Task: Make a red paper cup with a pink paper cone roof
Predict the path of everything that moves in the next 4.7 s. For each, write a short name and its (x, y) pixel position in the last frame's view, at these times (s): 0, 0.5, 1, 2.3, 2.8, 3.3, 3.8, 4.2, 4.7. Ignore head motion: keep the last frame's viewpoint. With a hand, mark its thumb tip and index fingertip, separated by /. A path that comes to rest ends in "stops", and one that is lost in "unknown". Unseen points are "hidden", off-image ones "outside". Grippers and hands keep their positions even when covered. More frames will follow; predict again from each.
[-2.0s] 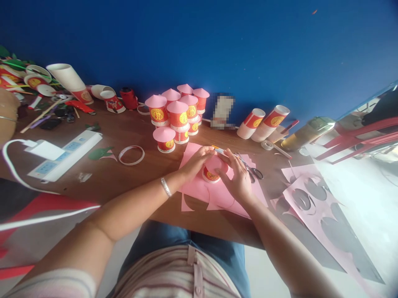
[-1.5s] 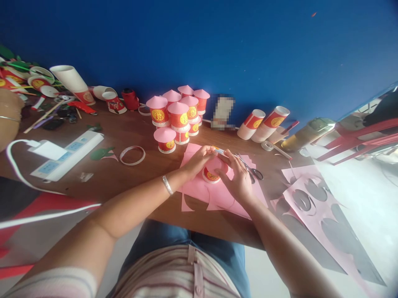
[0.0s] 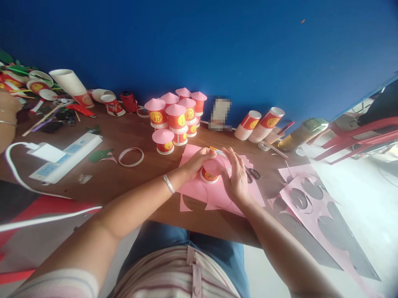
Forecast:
red paper cup with pink cone roof: (211, 170) (212, 170) (210, 171) (210, 171) (210, 171) (210, 169) (211, 169) (212, 168) (205, 160)
left hand: (218, 153)/(214, 153) (216, 154)/(215, 153) (217, 153)/(215, 154) (213, 163)/(211, 153) (211, 171)/(214, 152) (219, 180)/(221, 168) (218, 180)/(221, 170) (217, 178)/(218, 171) (213, 172)/(212, 156)
right hand: (221, 166)/(227, 147) (223, 159)/(226, 147) (217, 166)/(223, 146) (209, 169)/(220, 148) (219, 168)/(227, 148) (216, 167)/(229, 145) (210, 167)/(221, 146) (225, 162)/(235, 145) (226, 161)/(232, 148)

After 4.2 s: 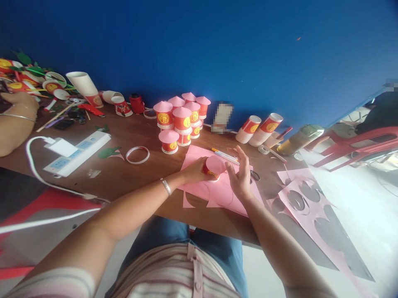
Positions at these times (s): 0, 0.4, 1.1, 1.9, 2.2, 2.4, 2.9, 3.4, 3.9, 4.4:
red paper cup with pink cone roof: (214, 167) (208, 159) (183, 157) (155, 140) (148, 135) (150, 136) (153, 139) (155, 140) (169, 141) (167, 140)
red paper cup with pink cone roof: (169, 141) (169, 141) (169, 141) (169, 141) (169, 141) (169, 141) (170, 144) (170, 152) (196, 153) (212, 138)
left hand: (219, 177)/(220, 170) (215, 171)/(215, 156) (190, 165)/(185, 148) unknown
right hand: (226, 162)/(236, 146) (227, 161)/(233, 149) (224, 164)/(224, 156) (217, 166)/(216, 162) (219, 165)/(219, 160) (207, 168)/(205, 157) (174, 155)/(174, 145) (167, 159)/(174, 144) (188, 160)/(195, 149) (205, 147)/(212, 135)

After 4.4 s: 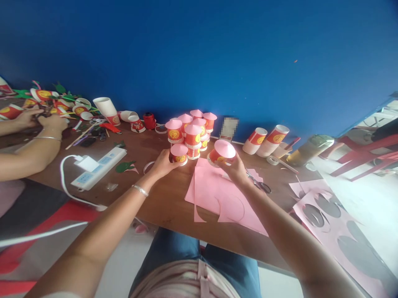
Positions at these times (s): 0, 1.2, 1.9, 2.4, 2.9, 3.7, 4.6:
red paper cup with pink cone roof: (222, 153) (206, 103) (200, 102) (197, 104) (193, 106) (193, 106) (191, 109)
left hand: (185, 161)/(179, 156) (195, 190)/(185, 192) stops
right hand: (214, 160)/(221, 148) (201, 110)/(211, 103) (196, 109)/(206, 104) (196, 110)/(205, 106) (210, 118)/(214, 108) (237, 144)/(238, 132) (195, 118)/(193, 94)

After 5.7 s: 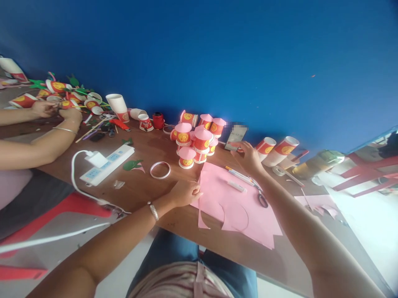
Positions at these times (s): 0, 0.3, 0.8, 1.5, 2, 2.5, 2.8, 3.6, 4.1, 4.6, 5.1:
white paper ring: (160, 170) (160, 170) (160, 170) (160, 170) (160, 170) (160, 170) (160, 170) (160, 170) (162, 169) (203, 181) (215, 187)
small white glue tube: (236, 186) (236, 186) (236, 186) (236, 186) (237, 182) (237, 175) (235, 179) (235, 172) (240, 172) stops
left hand: (200, 193)/(190, 193) (200, 194)/(190, 194) (223, 178)/(218, 181) (229, 175)/(228, 174) (232, 180)/(231, 178) (233, 170)/(230, 172) (229, 179)/(231, 177) (227, 180)/(229, 183) (162, 176)/(161, 176) (199, 188)/(196, 192) (211, 191)/(208, 195)
right hand: (232, 152)/(230, 147) (237, 180)/(233, 180) (260, 175)/(255, 174) (256, 179)/(255, 177) (255, 184)/(250, 179) (254, 184)/(249, 179) (254, 181)/(249, 176) (243, 183)/(236, 177) (256, 194)/(252, 191) (248, 214)/(247, 214) (270, 205)/(267, 199)

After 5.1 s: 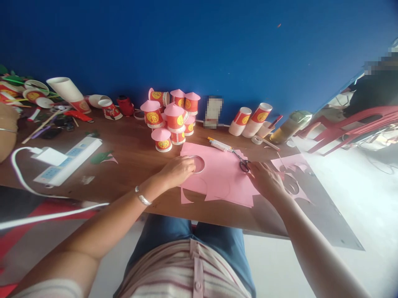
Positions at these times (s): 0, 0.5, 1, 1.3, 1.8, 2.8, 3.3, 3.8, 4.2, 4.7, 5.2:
left hand: (192, 170)/(190, 174) (184, 167)/(187, 163) (187, 174)/(193, 154) (188, 173)/(193, 155) (188, 174)/(196, 157) (185, 162)/(189, 154) (202, 147)/(203, 149) (197, 145)/(197, 148) stops
right hand: (249, 172)/(247, 168) (246, 167)/(245, 166) (237, 162)/(234, 160) (224, 162)/(221, 159) (222, 164)/(219, 162) (223, 162)/(220, 161) (226, 146)/(223, 146) (228, 141)/(225, 143) (226, 141)/(226, 143) (225, 142)/(224, 143) (227, 145)/(225, 144)

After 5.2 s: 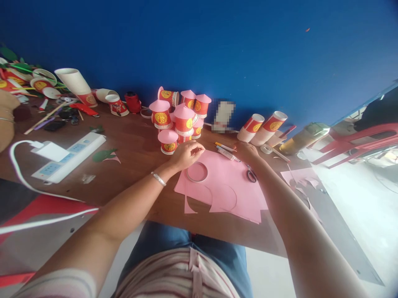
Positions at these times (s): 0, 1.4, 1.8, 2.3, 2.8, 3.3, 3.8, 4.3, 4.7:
white pen with yellow cap: (227, 147) (239, 152) (230, 161) (227, 159) (223, 159) (199, 151) (177, 153) (180, 152) (196, 150)
left hand: (202, 150)/(203, 152) (194, 157)/(192, 160) (184, 155)/(186, 155) (199, 178)/(204, 174) (210, 210)/(212, 176) (207, 207)/(213, 176) (208, 210)/(214, 177) stops
right hand: (235, 152)/(232, 150) (244, 148)/(240, 150) (233, 153)/(230, 156) (232, 154)/(229, 156) (231, 155)/(229, 157) (209, 144)/(212, 151) (178, 147)/(190, 152) (179, 148)/(192, 152) (197, 143)/(205, 151)

